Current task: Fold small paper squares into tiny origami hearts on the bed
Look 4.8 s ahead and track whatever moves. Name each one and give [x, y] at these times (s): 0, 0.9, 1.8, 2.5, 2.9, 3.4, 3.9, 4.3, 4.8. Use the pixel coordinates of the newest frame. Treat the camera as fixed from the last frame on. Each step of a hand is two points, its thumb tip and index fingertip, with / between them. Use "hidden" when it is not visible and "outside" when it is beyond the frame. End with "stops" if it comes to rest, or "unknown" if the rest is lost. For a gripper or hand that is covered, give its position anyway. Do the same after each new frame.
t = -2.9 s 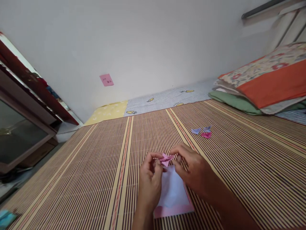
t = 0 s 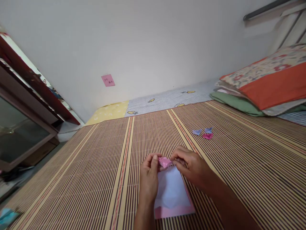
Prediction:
light pink origami heart: [165, 162] [188, 149] [211, 143] [210, 144] [183, 156] [171, 169] [166, 164] stops
left hand: [159, 154]/[163, 156] [156, 153]/[158, 154] [153, 153]/[155, 154] [155, 154]/[157, 155] [166, 158]/[169, 160] [171, 166]/[169, 161] [169, 161]/[163, 160] [166, 160]/[161, 160] [166, 162]/[160, 159]
right hand: [177, 160]/[173, 164] [199, 149]/[196, 151] [220, 141]/[219, 141] [212, 139]/[213, 137] [190, 151]/[190, 154] [174, 161]/[173, 163] [168, 159]/[168, 160] [165, 164]/[165, 161] [166, 162]/[168, 165]

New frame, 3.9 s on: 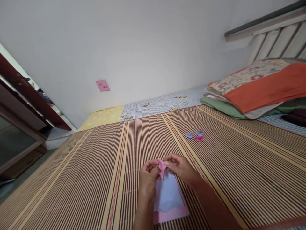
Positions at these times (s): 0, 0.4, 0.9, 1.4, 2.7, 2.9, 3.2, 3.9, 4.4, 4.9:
left hand: [164, 165]/[159, 164] [161, 164]/[156, 164] [161, 165]/[156, 163] [161, 165]/[158, 162] [162, 165]/[159, 163] [161, 163]/[158, 163] [164, 166]/[161, 166] [161, 161]/[159, 164] [157, 159]/[156, 163] [158, 160]/[156, 163]
right hand: [163, 162]/[163, 163] [161, 168]/[160, 165] [162, 165]/[164, 168] [166, 165]/[166, 168] [163, 165]/[161, 165] [162, 165]/[160, 162] [164, 163]/[159, 162] [169, 156]/[169, 160] [168, 157]/[169, 161] [168, 161]/[165, 161]

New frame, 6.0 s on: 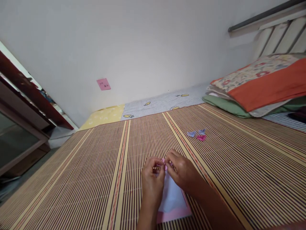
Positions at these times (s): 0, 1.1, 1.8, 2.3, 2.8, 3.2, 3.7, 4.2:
right hand: [169, 163]/[167, 167] [170, 163]/[168, 166] [170, 162]/[168, 166] [175, 156]/[172, 159] [172, 161]/[174, 164] [172, 160]/[174, 164] [170, 161]/[171, 165] [174, 160]/[171, 161]

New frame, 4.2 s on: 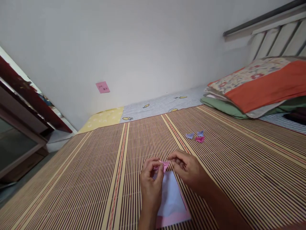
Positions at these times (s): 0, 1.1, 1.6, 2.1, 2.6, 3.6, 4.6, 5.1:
light pink origami heart: [165, 166] [163, 165] [161, 167] [174, 159] [215, 143] [184, 136] [178, 137] [179, 137]
left hand: [162, 165]/[165, 166] [157, 161]/[160, 166] [157, 161]/[158, 165] [153, 159]/[155, 161] [157, 160]/[157, 163] [157, 161]/[158, 165] [153, 161]/[155, 164] [154, 160]/[156, 164]
right hand: [172, 162]/[168, 164] [173, 163]/[168, 168] [171, 164]/[167, 169] [185, 157]/[181, 161] [224, 141]/[220, 144] [188, 135]/[188, 133] [180, 135]/[179, 131] [181, 135]/[180, 131]

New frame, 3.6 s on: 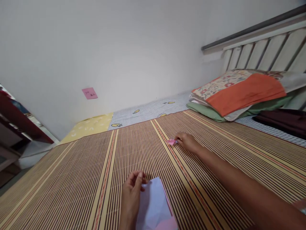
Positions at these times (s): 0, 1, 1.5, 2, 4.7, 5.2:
right hand: [174, 141]/[175, 139] [168, 141]/[167, 137] [169, 140]/[168, 137] [170, 138]/[169, 135] outside [172, 226]/[158, 216]

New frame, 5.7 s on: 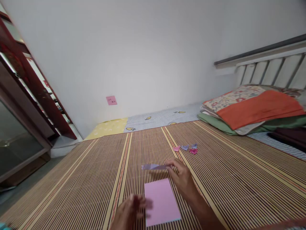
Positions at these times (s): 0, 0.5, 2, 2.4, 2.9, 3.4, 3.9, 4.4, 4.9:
lavender paper square: [156, 167] [152, 159] [158, 169] [155, 166] [153, 160] [154, 163] [154, 166] [155, 164] [154, 167]
right hand: [168, 168]/[164, 168] [163, 170]/[157, 171] [165, 159]/[170, 167] [164, 160]/[165, 166] [161, 159]/[162, 165] [161, 157]/[163, 156] [161, 157]/[163, 164] [160, 156]/[161, 161] [155, 163]/[153, 162]

